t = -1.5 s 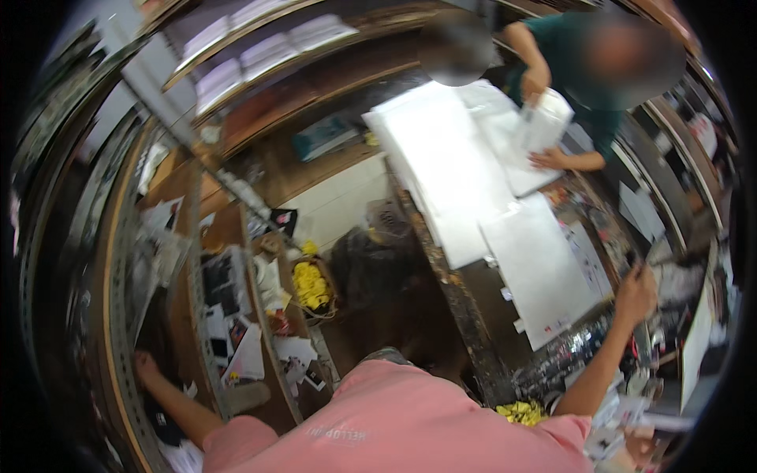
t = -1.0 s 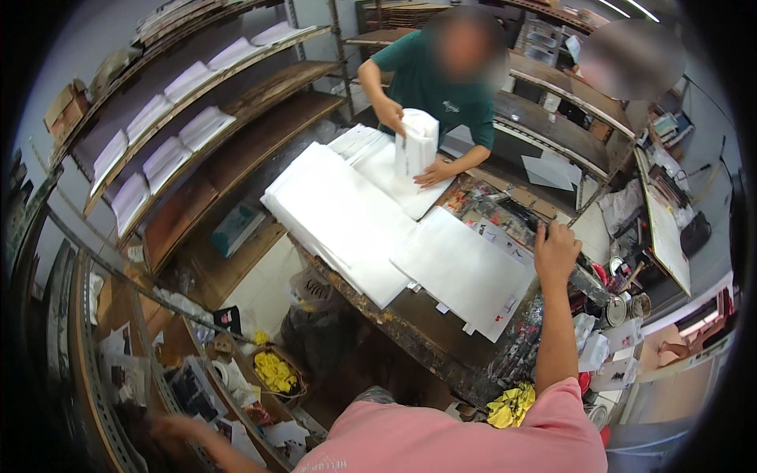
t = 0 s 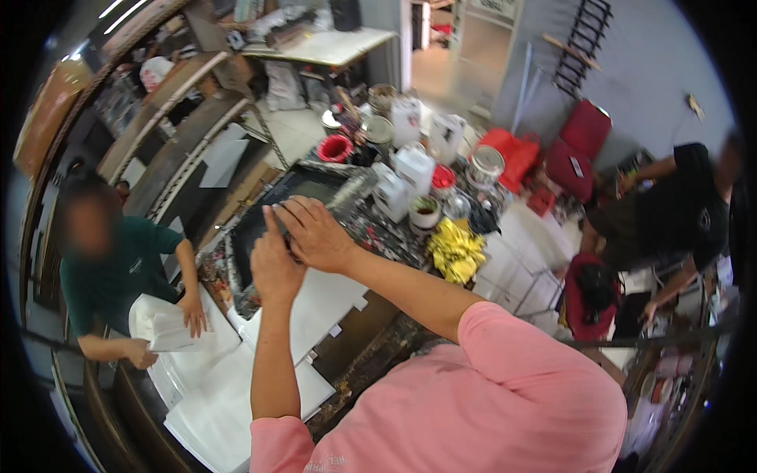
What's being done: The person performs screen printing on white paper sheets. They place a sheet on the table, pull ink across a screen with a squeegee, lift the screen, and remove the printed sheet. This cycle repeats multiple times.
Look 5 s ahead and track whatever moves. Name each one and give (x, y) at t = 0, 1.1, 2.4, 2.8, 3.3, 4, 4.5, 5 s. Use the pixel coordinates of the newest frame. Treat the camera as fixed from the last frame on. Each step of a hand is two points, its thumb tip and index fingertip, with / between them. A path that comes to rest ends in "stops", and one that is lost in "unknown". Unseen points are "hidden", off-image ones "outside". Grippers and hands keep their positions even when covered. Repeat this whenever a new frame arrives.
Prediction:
ink-stained screen printing frame: (296, 222) (295, 198) (307, 185) (312, 210) (308, 227) (298, 235) (275, 235) (281, 236)
small black squeegee: hidden hidden hidden hidden hidden (324, 246) (305, 243) (287, 241)
crumpled yellow rag: (457, 250) (411, 281) (386, 297) (453, 263) (462, 268) (459, 278) stops
left hand: (299, 251)/(264, 209) (287, 225)/(269, 188) (281, 230)/(263, 189) (293, 243)/(277, 204) (327, 263)/(307, 228) (333, 271)/(300, 228) (320, 256)/(277, 213) (260, 391)/(248, 395)
right hand: (294, 239)/(279, 207) (424, 294)/(415, 269) (398, 302)/(387, 283) (455, 280)/(458, 262) (439, 298)/(445, 273) (356, 265)/(345, 249) (300, 247)/(291, 230) (288, 235)/(297, 225)

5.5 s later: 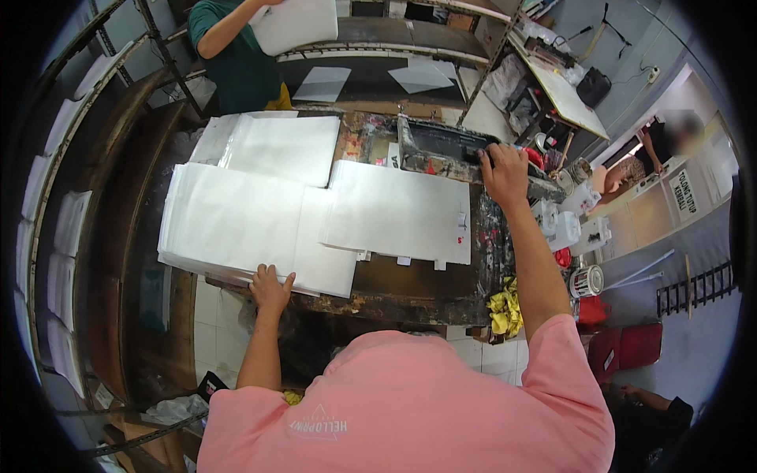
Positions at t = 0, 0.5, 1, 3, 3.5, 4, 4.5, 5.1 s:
ink-stained screen printing frame: (461, 154) (470, 141) (466, 135) (486, 148) (461, 180) (454, 188) stops
small black squeegee: (475, 155) (472, 148) (476, 148) (468, 161) (446, 228) (440, 243) stops
left hand: (292, 275)/(271, 269) (418, 272)/(416, 257) (414, 278)/(406, 256) (412, 255)/(402, 239) (385, 219)/(403, 232) (389, 233)/(399, 245) stops
right hand: (480, 154)/(491, 156) (476, 147)/(488, 145) (477, 149)/(491, 148) (467, 158)/(484, 159) (448, 239)/(459, 226) (438, 258)/(449, 241) stops

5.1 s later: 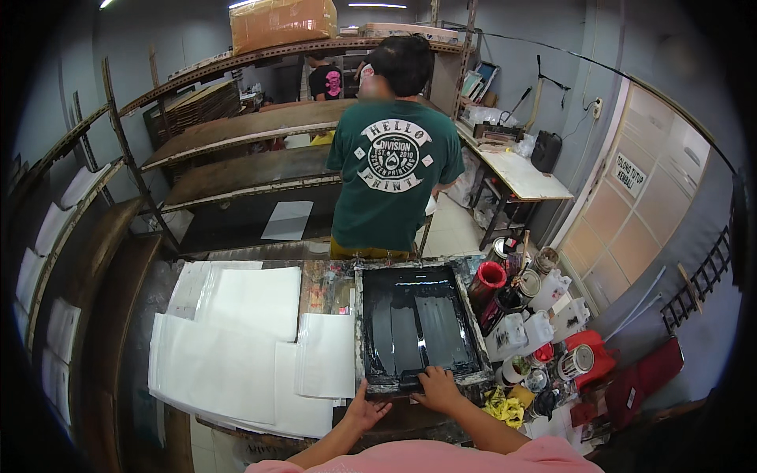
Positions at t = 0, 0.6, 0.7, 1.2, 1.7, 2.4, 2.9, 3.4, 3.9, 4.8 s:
ink-stained screen printing frame: (418, 323) (414, 323) (415, 322) (415, 323) (416, 325) (418, 325) (417, 319) (424, 294) (421, 299) (413, 327)
small black squeegee: (414, 377) (412, 379) (414, 378) (414, 379) (412, 380) (412, 379) (415, 362) (417, 289) (417, 311) (405, 279)
left hand: (363, 379)/(377, 387) (364, 381)/(379, 385) (364, 383)/(380, 387) (364, 381)/(379, 386) (362, 382)/(376, 387) (361, 381)/(377, 386) (355, 373)/(375, 372) (391, 394)/(389, 379) (368, 361)/(379, 346) (352, 392)/(372, 397)
right hand: (413, 395)/(421, 377) (417, 394)/(421, 377) (420, 395)/(422, 378) (421, 394)/(423, 378) (419, 396)/(420, 379) (424, 391)/(420, 380) (426, 371)/(424, 356) (411, 293)/(430, 285) (413, 319)/(426, 295) (417, 283)/(408, 274)

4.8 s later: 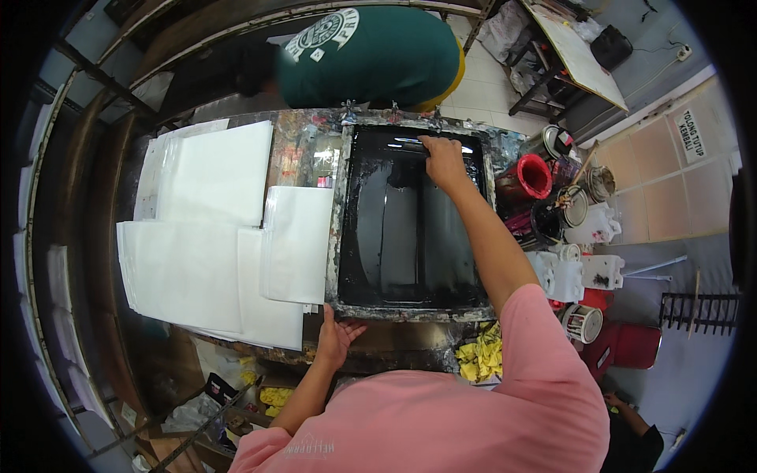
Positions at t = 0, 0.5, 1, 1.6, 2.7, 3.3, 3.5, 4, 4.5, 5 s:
small black squeegee: (414, 147) (397, 142) (402, 152) (418, 143) (413, 141) (400, 142) (410, 136) (424, 140) (405, 275) (398, 293)
left hand: (324, 303)/(350, 303) (331, 304)/(354, 304) (335, 300)/(355, 300) (319, 288)/(344, 288) (336, 298)/(364, 299) (326, 308)/(357, 317) (320, 307)/(353, 309) (315, 305)/(351, 309) (322, 301)/(355, 301) (324, 295)/(357, 297)
right hand: (430, 155)/(420, 140) (413, 150)/(403, 143) (418, 158)/(409, 150) (415, 152)/(408, 143) (425, 151)/(414, 138) (413, 149)/(404, 138) (419, 142)/(410, 132) (428, 154)/(429, 140) (421, 285)/(414, 264) (413, 305)/(405, 285)

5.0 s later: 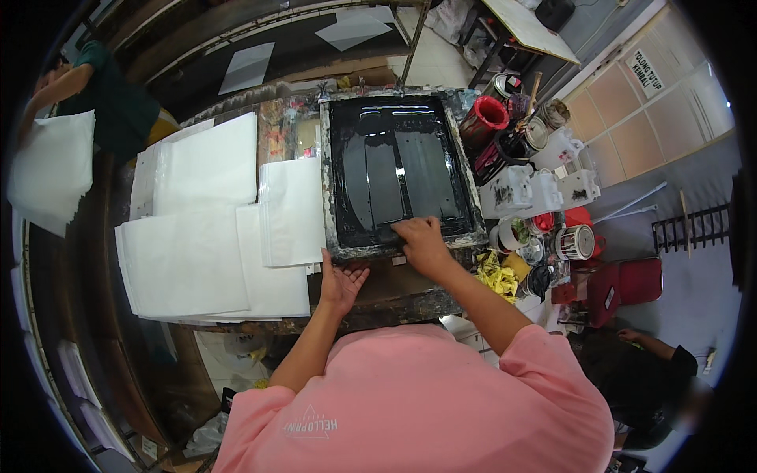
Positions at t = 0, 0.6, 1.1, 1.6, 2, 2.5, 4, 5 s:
ink-stained screen printing frame: (396, 173) (393, 179) (393, 175) (404, 151) (403, 120) (394, 113) (385, 132) (390, 127)
small black squeegee: (392, 233) (388, 218) (379, 162) (397, 187) (389, 107) (397, 99) (409, 117) (409, 110)
white paper sheet: (292, 213) (292, 213) (292, 213) (292, 213) (292, 213) hidden (203, 272) (193, 269)
left hand: (323, 248)/(354, 253) (320, 255)/(343, 282) (321, 257)/(344, 277) (295, 228)/(343, 221) (341, 266)/(306, 235) unknown
right hand: (408, 243)/(397, 224) (393, 228)/(386, 214) (395, 180)/(384, 165) (392, 197)/(406, 178) (380, 107)/(412, 107) (385, 99)/(414, 96) (393, 112)/(415, 107) (390, 111)/(415, 100)

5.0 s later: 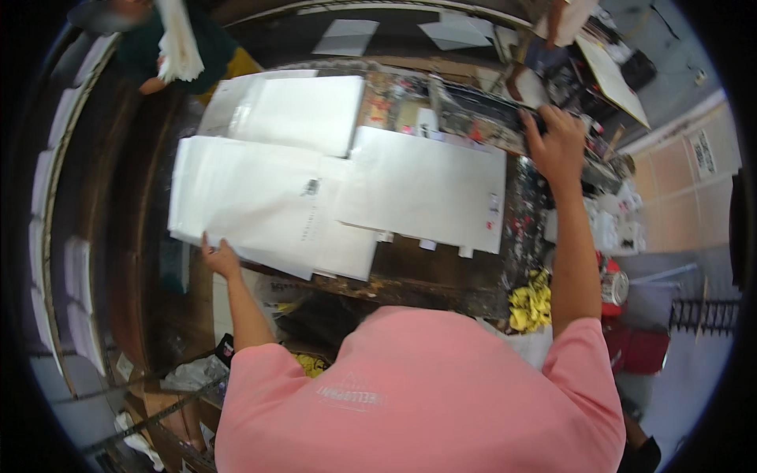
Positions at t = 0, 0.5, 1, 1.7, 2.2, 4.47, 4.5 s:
ink-stained screen printing frame: (515, 128) (524, 132) (531, 127) (527, 128) (517, 123) (526, 140) (523, 139)
small black squeegee: (533, 119) (526, 113) (524, 107) (522, 106) (537, 109) hidden hidden
left hand: (221, 243)/(204, 233) (379, 233)/(380, 214) (449, 236)/(448, 212) (454, 238)/(452, 213) (458, 238)/(455, 212) (513, 191)/(531, 152) (514, 191)/(532, 152)
right hand: (521, 114)/(538, 114) (516, 109)/(536, 116) (515, 105)/(537, 109) (513, 106)/(535, 108) (523, 104)/(541, 106) (557, 379)/(558, 380) (558, 376)/(560, 377)

